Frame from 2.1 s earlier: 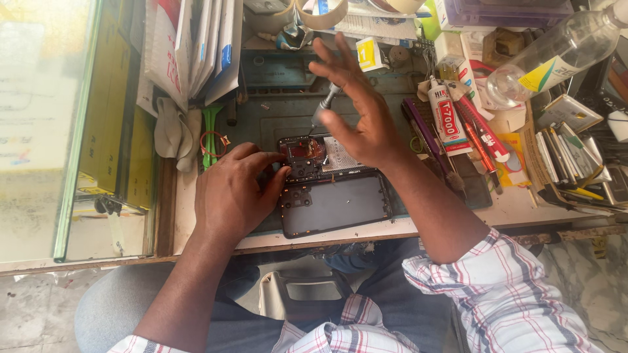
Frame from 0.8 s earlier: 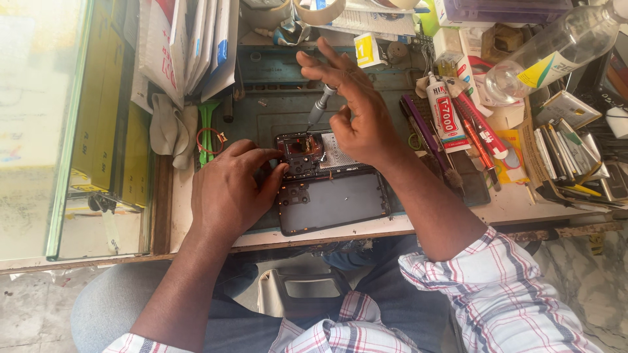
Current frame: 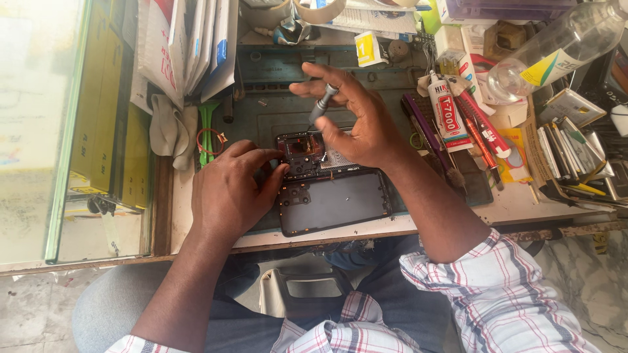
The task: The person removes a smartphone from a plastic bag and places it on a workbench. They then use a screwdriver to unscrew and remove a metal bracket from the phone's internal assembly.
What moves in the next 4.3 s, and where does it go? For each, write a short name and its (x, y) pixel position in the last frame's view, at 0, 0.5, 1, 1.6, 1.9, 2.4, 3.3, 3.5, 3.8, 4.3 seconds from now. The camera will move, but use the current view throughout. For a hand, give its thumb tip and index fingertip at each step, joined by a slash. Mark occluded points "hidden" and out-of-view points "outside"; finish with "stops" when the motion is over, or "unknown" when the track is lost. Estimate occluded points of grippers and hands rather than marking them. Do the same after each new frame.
grey precision screwdriver: (321, 106) (353, 104) (352, 142) (372, 73) (373, 71) (376, 69) (319, 121) (313, 141) (313, 144) (317, 152)
right hand: (320, 123)/(309, 69) (350, 125)/(336, 67) (352, 158)/(327, 116) (356, 81)/(366, 63) (355, 82)/(363, 71) (358, 75)/(363, 71) (309, 143)/(311, 86) (306, 160)/(299, 121) (305, 167)/(300, 127) (304, 175)/(310, 139)

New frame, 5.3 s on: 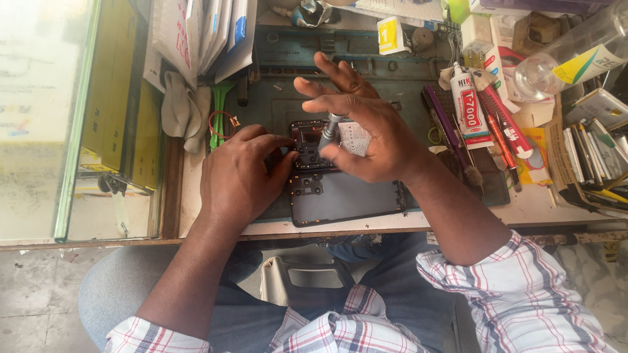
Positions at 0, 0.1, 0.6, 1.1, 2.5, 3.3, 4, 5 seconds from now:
grey precision screwdriver: (329, 131) (327, 132) (330, 129) (359, 85) (322, 133) (318, 144) (327, 136) (326, 131)
right hand: (333, 143)/(309, 113) (336, 136)/(306, 115) (316, 156)/(309, 102) (353, 100)/(373, 30) (314, 152)/(312, 109) (310, 165)/(301, 124) (311, 156)/(300, 104) (320, 147)/(298, 95)

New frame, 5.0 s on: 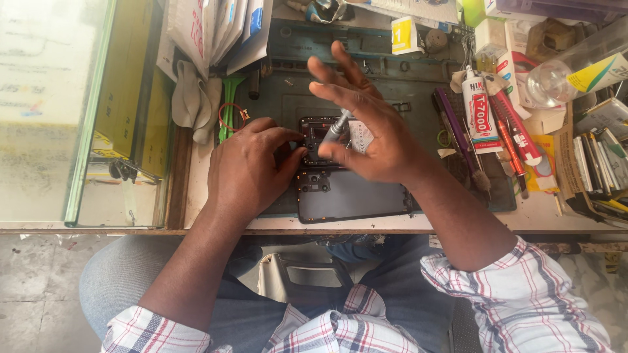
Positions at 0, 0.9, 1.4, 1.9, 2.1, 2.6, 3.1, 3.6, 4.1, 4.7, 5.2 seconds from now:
grey precision screwdriver: (336, 128) (334, 130) (376, 86) (404, 60) (408, 59) (387, 75) (328, 132) (325, 139) (324, 136) (326, 131) (325, 130)
right hand: (328, 144)/(311, 90) (316, 158)/(312, 97) (361, 99)/(381, 43) (390, 62)/(407, 51) (396, 56)/(412, 49) (361, 88)/(381, 66) (320, 151)/(324, 114) (313, 158)/(308, 122) (321, 150)/(309, 113) (321, 149)/(309, 98) (326, 141)/(306, 101)

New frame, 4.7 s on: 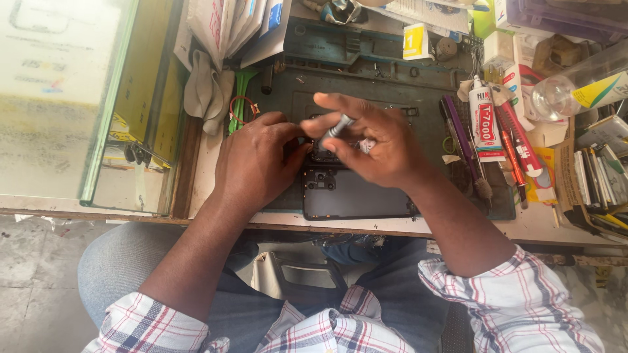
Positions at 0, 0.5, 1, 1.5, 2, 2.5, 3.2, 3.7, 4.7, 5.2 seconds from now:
grey precision screwdriver: (335, 130) (333, 129) (333, 128) (337, 122) (415, 60) (417, 59) (343, 106) (337, 106) stops
right hand: (328, 148)/(320, 97) (333, 140)/(318, 99) (332, 141)/(317, 101) (329, 141)/(340, 71) (401, 64)/(411, 50) (408, 57)/(418, 51) (332, 120)/(341, 75) (322, 120)/(329, 75) (349, 109)/(326, 59) (357, 114)/(325, 65)

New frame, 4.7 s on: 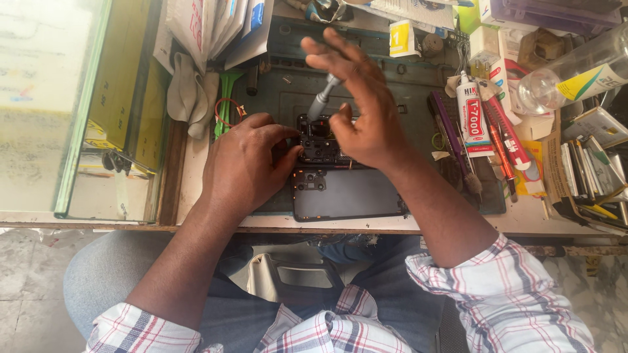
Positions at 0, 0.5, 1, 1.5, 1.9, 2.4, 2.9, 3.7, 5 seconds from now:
grey precision screwdriver: (321, 100) (322, 102) (322, 101) (329, 93) (382, 57) (402, 58) (401, 61) (332, 110) (323, 114)
right hand: (338, 108)/(312, 59) (345, 113)/(311, 64) (326, 114)/(315, 65) (328, 108)/(336, 44) (367, 67)/(382, 39) (393, 53)/(403, 49) (390, 60)/(399, 58) (318, 127)/(329, 103) (308, 131)/(315, 89)

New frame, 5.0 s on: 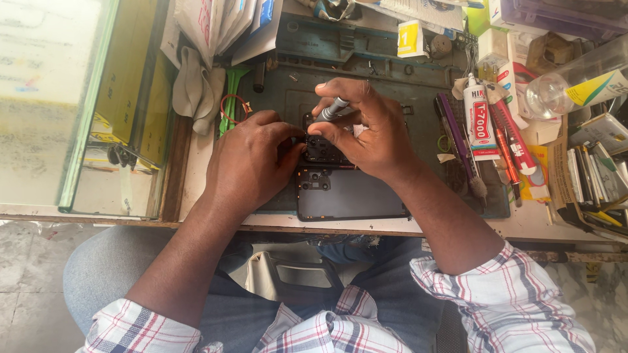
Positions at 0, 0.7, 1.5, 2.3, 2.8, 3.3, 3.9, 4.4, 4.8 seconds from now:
grey precision screwdriver: (329, 113) (329, 111) (324, 111) (328, 106) (327, 108) (327, 107) (353, 83) (403, 59) (408, 60)
right hand: (313, 130)/(322, 87) (310, 130)/(315, 80) (323, 130)/(314, 83) (314, 125)/(319, 63) (325, 120)/(314, 74) (325, 122)/(315, 71) (347, 98)/(376, 26) (385, 63)/(398, 49) (394, 55)/(403, 53)

